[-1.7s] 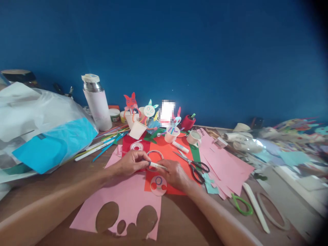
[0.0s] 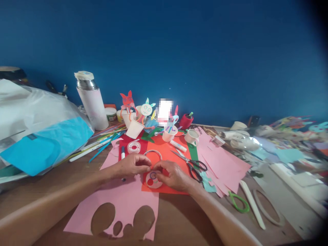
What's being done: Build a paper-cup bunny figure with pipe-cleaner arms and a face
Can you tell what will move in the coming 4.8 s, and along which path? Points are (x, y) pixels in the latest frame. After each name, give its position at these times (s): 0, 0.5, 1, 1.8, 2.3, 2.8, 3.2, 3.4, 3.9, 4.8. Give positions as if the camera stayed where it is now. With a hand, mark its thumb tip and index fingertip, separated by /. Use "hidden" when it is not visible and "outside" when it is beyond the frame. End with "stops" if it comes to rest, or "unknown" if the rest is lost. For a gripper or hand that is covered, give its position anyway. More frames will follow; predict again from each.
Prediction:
small round pink paper cutout: (153, 180) (151, 176) (151, 174) (143, 145) (141, 145) (142, 144) (142, 143) (147, 153) (146, 154) (139, 143)
black-handled scissors: (191, 163) (191, 163) (191, 163) (191, 163) (189, 171) (185, 173) (179, 170) (167, 172) (154, 176) (157, 162)
white glue stick: (178, 146) (178, 146) (178, 146) (178, 146) (175, 146) (173, 148) (172, 148) (176, 151) stops
left hand: (149, 169)/(151, 169) (151, 171)/(149, 174) (151, 172)/(148, 174) (141, 147)/(139, 150) (139, 148)/(137, 149) (141, 148)/(137, 150) (141, 146)/(138, 147) (146, 154)/(143, 154) (147, 153)/(144, 154) (137, 146)/(136, 144)
right hand: (157, 174)/(153, 171) (153, 172)/(151, 164) (155, 168)/(151, 170) (179, 154)/(183, 155) (174, 158)/(175, 156) (172, 160)/(172, 156) (170, 158)/(170, 155) (161, 159)/(161, 160) (154, 166)/(153, 162) (166, 169)/(161, 164)

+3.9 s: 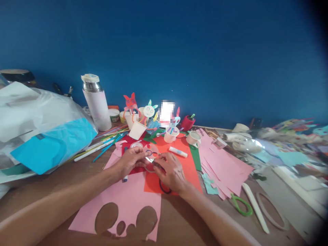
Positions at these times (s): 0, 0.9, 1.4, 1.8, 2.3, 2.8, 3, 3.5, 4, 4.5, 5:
small round pink paper cutout: (149, 154) (142, 144) (142, 143) (142, 144) (147, 148) (149, 149) stops
black-handled scissors: (160, 175) (162, 162) (160, 161) (158, 161) (155, 161) (153, 160) (152, 160) stops
left hand: (150, 153)/(147, 155) (140, 147)/(139, 145) (141, 147)/(141, 147) (140, 147)/(141, 147) (146, 152)/(146, 152) stops
right hand: (157, 167)/(156, 162) (168, 170)/(164, 165) (166, 165)/(166, 169) (165, 168)/(165, 170) (162, 167)/(161, 168) stops

